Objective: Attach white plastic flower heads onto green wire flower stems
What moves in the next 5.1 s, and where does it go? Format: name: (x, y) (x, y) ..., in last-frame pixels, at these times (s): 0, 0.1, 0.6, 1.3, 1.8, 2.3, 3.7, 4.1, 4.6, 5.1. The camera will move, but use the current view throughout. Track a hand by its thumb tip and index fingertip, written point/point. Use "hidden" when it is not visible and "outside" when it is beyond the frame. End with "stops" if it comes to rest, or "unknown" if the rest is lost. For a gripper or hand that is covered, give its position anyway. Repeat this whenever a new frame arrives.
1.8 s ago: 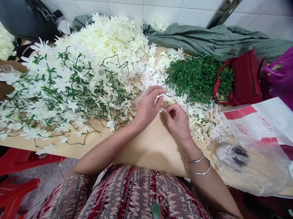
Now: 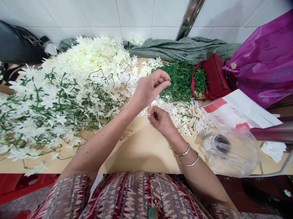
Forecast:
forked green wire stem: hidden (152, 78) (144, 121) (142, 131) (138, 131) (139, 132) (138, 134) (139, 133) (143, 141) (143, 141)
small white flower head: (149, 115) (149, 115) (155, 109) (155, 111) (148, 122) (145, 125) (144, 126) (143, 126) (153, 133) (154, 134)
left hand: (170, 83)/(169, 82) (159, 81)/(158, 78) (141, 121)/(140, 116) (143, 129)/(146, 127) (140, 124)/(141, 126) (142, 126)/(143, 127) (141, 126)/(143, 129) (141, 125)/(143, 127) (148, 134)/(149, 135) (142, 123)/(145, 118)
right hand: (149, 117)/(151, 118) (149, 116)/(151, 118) (155, 109)/(159, 108) (152, 111)/(156, 111) (145, 123)/(148, 121) (142, 125)/(146, 125) (142, 126)/(146, 125) (140, 126)/(145, 126) (154, 112)/(157, 111) (152, 116)/(152, 113)

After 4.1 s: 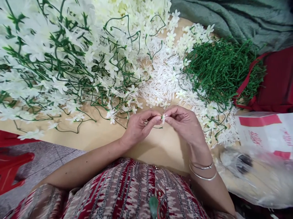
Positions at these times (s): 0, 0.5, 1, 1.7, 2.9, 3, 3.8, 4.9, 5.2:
forked green wire stem: (156, 125) (156, 133) stops
small white flower head: (163, 118) (170, 129) stops
left hand: (162, 118)/(162, 120) (166, 130)/(165, 129) (163, 115)/(168, 109) (177, 94)/(177, 93) (180, 104)/(178, 103) (178, 103)/(174, 105) (177, 105)/(177, 106) (180, 105)/(173, 107) (182, 105)/(173, 108)
right hand: (161, 118)/(165, 119) (182, 105)/(185, 105) (175, 108)/(175, 104) (198, 99)/(198, 98) (180, 105)/(182, 105) (180, 104)/(181, 105) (176, 105)/(176, 102) (175, 106)/(173, 103) (176, 106)/(173, 104)

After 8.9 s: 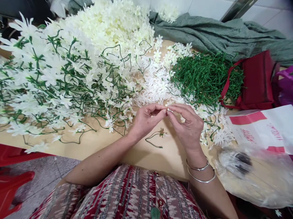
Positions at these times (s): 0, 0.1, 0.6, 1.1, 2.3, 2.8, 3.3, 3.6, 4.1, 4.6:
white flower head with stamens: (168, 108) (168, 108) (165, 107) (165, 107) (167, 109) (168, 107) (167, 108) (185, 103) (172, 106) (168, 109)
flat white petal piece: hidden hidden hidden hidden hidden hidden hidden (167, 107) (167, 121) (167, 121)
left hand: (169, 112)/(170, 112) (169, 112)/(170, 112) (172, 112)/(168, 112) (174, 112)/(168, 113) (168, 113)/(164, 114) (173, 112)/(168, 112) (169, 111)/(165, 114) (167, 108)/(160, 111) (169, 111)/(167, 107) (172, 111)/(168, 112)
right hand: (169, 111)/(167, 109) (169, 111)/(166, 109) (168, 112)/(165, 109) (168, 113)/(165, 110) (168, 112)/(168, 111) (169, 111)/(170, 110) (168, 111)/(169, 111) (189, 103)/(190, 104) (175, 109)/(179, 109) (169, 112)/(170, 110)

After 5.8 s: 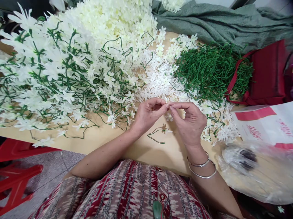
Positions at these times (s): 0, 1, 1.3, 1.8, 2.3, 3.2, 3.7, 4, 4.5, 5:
white flower head with stamens: (169, 105) (169, 102) (162, 96) (158, 96) (164, 100) (172, 105) (173, 103) (174, 103) (176, 102) (192, 100)
left hand: (175, 106)/(168, 107) (167, 104)/(161, 106) (161, 96)/(154, 100) (161, 94)/(155, 95) (167, 102)/(165, 98) (172, 106)/(175, 104) (170, 107)/(173, 104) (171, 109)/(175, 105) (174, 108)/(174, 105) (165, 144)/(161, 145)
right hand: (171, 108)/(171, 108) (190, 100)/(198, 101) (192, 106)/(184, 106) (173, 107)/(167, 105) (182, 102)/(181, 103) (170, 107)/(178, 105) (170, 105)/(176, 100) (171, 106)/(175, 101) (180, 103)/(184, 104) (191, 98)/(196, 98)

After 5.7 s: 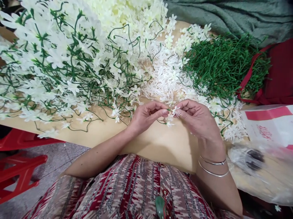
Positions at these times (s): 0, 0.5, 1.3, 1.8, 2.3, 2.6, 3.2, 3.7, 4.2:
flat white petal piece: hidden hidden hidden hidden (168, 114) (169, 116) (163, 113) (166, 108) (166, 110)
left hand: (170, 112)/(168, 112) (169, 112)/(168, 114) (168, 113)/(166, 114) (166, 110)/(165, 109) (138, 100)/(127, 83) (163, 118)/(173, 112) (161, 115)/(162, 112) (162, 109)/(161, 110) (164, 111)/(159, 112)
right hand: (173, 111)/(174, 110) (168, 111)/(172, 111) (165, 111)/(169, 112) (174, 107)/(174, 104) (168, 117)/(170, 114) (169, 116)/(170, 115) (175, 95)/(172, 96) (185, 101)/(178, 98) (177, 115)/(178, 112)

